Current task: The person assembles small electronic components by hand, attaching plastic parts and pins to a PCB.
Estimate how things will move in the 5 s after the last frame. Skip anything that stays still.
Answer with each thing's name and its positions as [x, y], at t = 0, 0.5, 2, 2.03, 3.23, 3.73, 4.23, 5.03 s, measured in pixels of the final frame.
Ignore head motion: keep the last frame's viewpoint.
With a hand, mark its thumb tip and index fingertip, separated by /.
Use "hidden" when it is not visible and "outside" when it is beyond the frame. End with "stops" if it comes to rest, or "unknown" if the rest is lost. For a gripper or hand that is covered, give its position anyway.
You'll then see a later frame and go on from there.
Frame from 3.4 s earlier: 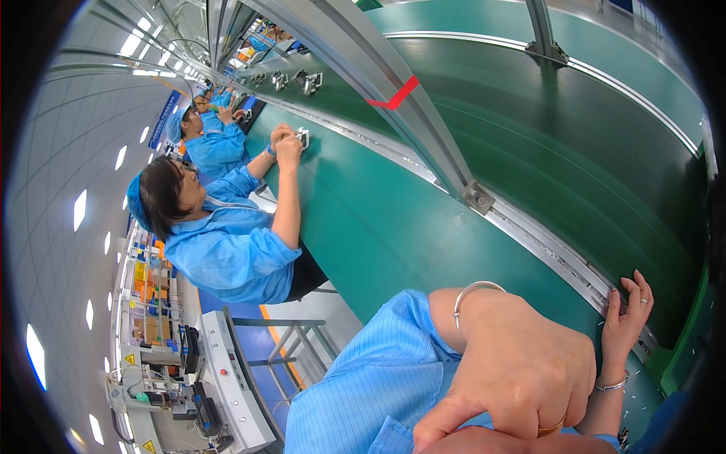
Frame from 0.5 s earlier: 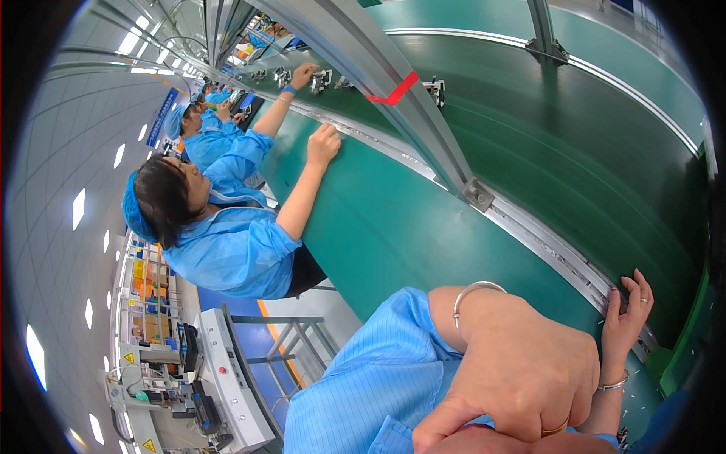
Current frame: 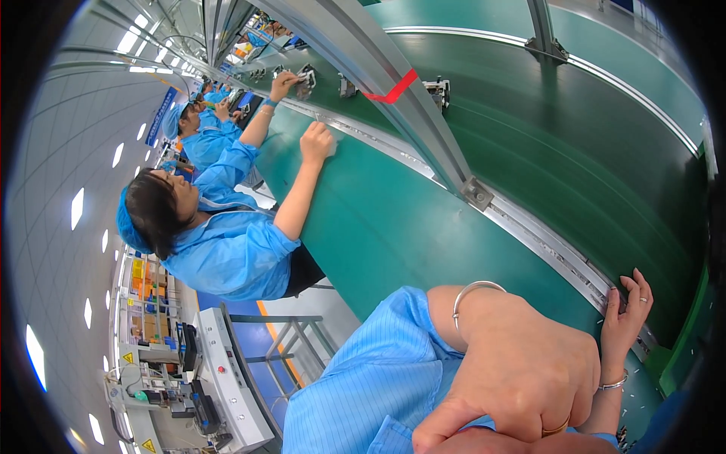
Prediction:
right hand: [618, 291]/[625, 283] [618, 291]/[625, 284] [650, 263]/[658, 251] [652, 264]/[660, 251] [652, 269]/[660, 262] [651, 284]/[659, 279] [636, 271]/[657, 259] [562, 367]/[592, 337]

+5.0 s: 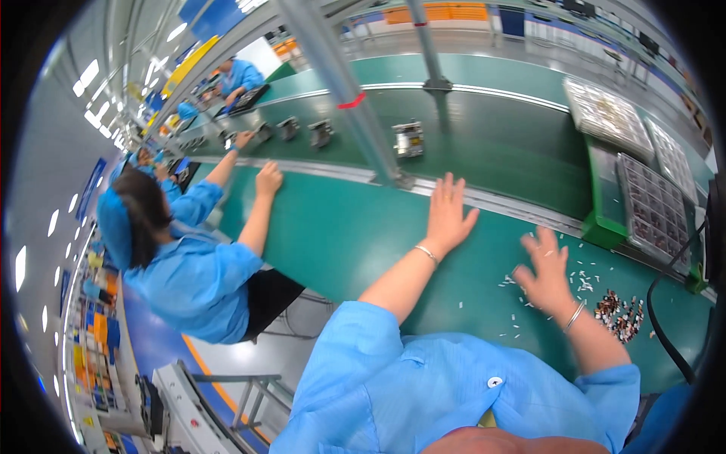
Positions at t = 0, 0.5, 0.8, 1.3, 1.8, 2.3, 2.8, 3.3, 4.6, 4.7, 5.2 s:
metal and white plastic PCB assembly: [408, 140] [408, 140] [432, 133] [521, 231] [517, 247] [519, 244] stops
small flex cable connector: hidden hidden hidden hidden hidden [577, 276] [527, 281] [533, 290] [533, 231] stops
left hand: [476, 214]/[462, 181] [434, 145]/[399, 124] [439, 148]/[408, 126] [521, 256]/[514, 209] [504, 252]/[495, 214] [523, 279]/[526, 283] [519, 284]/[520, 286] [521, 296]/[527, 290] [506, 257]/[514, 219] stops
right hand: [518, 274]/[526, 239] [513, 284]/[527, 256] [515, 289]/[524, 265] [548, 295]/[551, 287] [634, 306]/[637, 304] [580, 283]/[581, 281] [526, 293]/[530, 286] [537, 294]/[532, 300] [525, 253]/[529, 249] stops

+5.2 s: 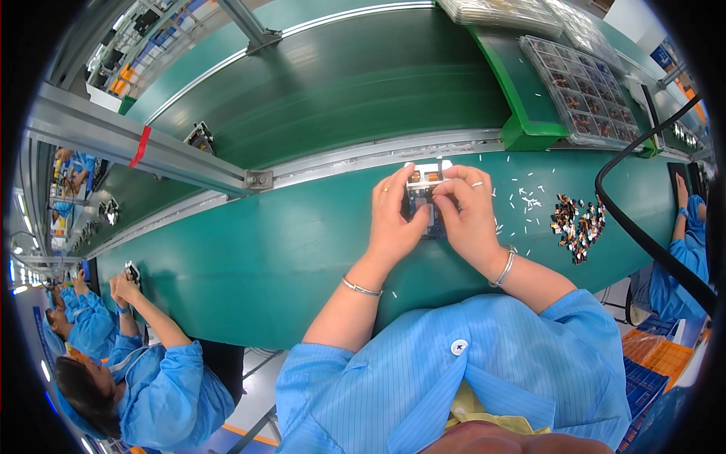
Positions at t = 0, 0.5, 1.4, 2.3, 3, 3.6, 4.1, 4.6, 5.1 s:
metal and white plastic PCB assembly: [427, 199] [429, 198] [430, 194] [478, 78] stops
metal and white plastic PCB assembly: [200, 137] [200, 137] [200, 137] [200, 137] [200, 137] [200, 137] [200, 137] [200, 137] [253, 112]
small flex cable connector: hidden hidden hidden hidden [511, 205] [440, 219] [439, 212] [441, 210] [429, 224]
left hand: [421, 209]/[411, 168] [424, 203]/[413, 170] [425, 204]/[399, 164] [418, 198]/[414, 176] [450, 227]/[449, 216] [435, 219]/[437, 220] [433, 215]/[437, 216] [414, 191]/[411, 183] [270, 127]/[231, 118]
right hand: [439, 199]/[441, 193] [440, 201]/[440, 185] [444, 192]/[440, 176] [497, 208]/[497, 199] [515, 209]/[515, 205] [449, 223]/[450, 218] [466, 210]/[465, 203] [448, 212]/[448, 205] [438, 223]/[439, 220]

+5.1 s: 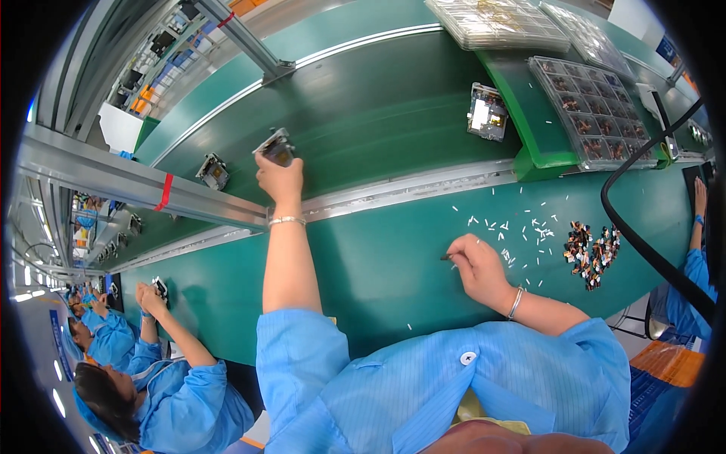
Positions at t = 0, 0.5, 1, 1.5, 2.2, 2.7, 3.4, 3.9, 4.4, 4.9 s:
metal and white plastic PCB assembly: [276, 149] [443, 249] [444, 258] [443, 258] [449, 259] [443, 227] [477, 131] stops
small flex cable connector: [446, 258] [468, 239] [458, 216] [459, 217] [458, 213] hidden hidden hidden hidden hidden
small flex cable connector: hidden hidden hidden hidden hidden hidden hidden [588, 224] [501, 246] [453, 258]
left hand: [293, 160]/[255, 151] [456, 274]/[420, 221] [445, 263]/[433, 219] [445, 256]/[435, 222] [444, 250]/[435, 223] [446, 251]/[422, 209] [442, 248]/[436, 220] [440, 250]/[441, 232] [461, 271]/[467, 265] [444, 261]/[446, 262]
right hand: [454, 257]/[454, 254] [476, 245]/[477, 240] [465, 251]/[464, 246] [463, 251]/[462, 244] [460, 252]/[459, 231] [466, 208]/[464, 191] [475, 225]/[466, 214] [594, 228]/[597, 222] [508, 248]/[507, 243] [462, 266]/[463, 260]

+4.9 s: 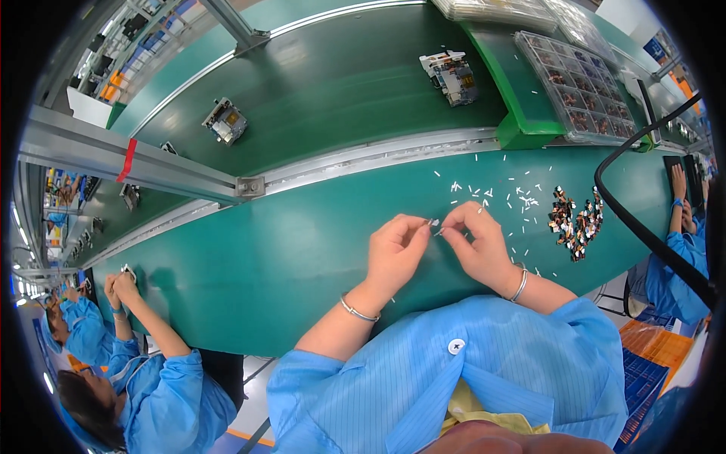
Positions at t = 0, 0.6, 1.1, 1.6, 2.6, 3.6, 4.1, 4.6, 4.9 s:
metal and white plastic PCB assembly: [225, 121] [225, 121] [225, 121] [225, 121] [364, 134] [436, 226] [426, 225] [439, 232] [444, 228]
small flex cable connector: [436, 225] [446, 230] [447, 231] [437, 230] [421, 255] [436, 174] stops
left hand: [426, 229]/[428, 230] [439, 243]/[444, 231] [437, 238]/[442, 227] [422, 227]/[429, 235] [361, 167]/[326, 116] [420, 218]/[409, 179] [422, 218]/[413, 181] [424, 212]/[413, 181] [422, 212]/[419, 187]
right hand: [446, 233]/[448, 227] [450, 232]/[449, 237] [451, 233]/[453, 235] [446, 231]/[443, 224] [428, 259]/[427, 255] [444, 214]/[446, 206] [441, 211]/[441, 204] [440, 209]/[439, 203] [441, 209]/[440, 189]

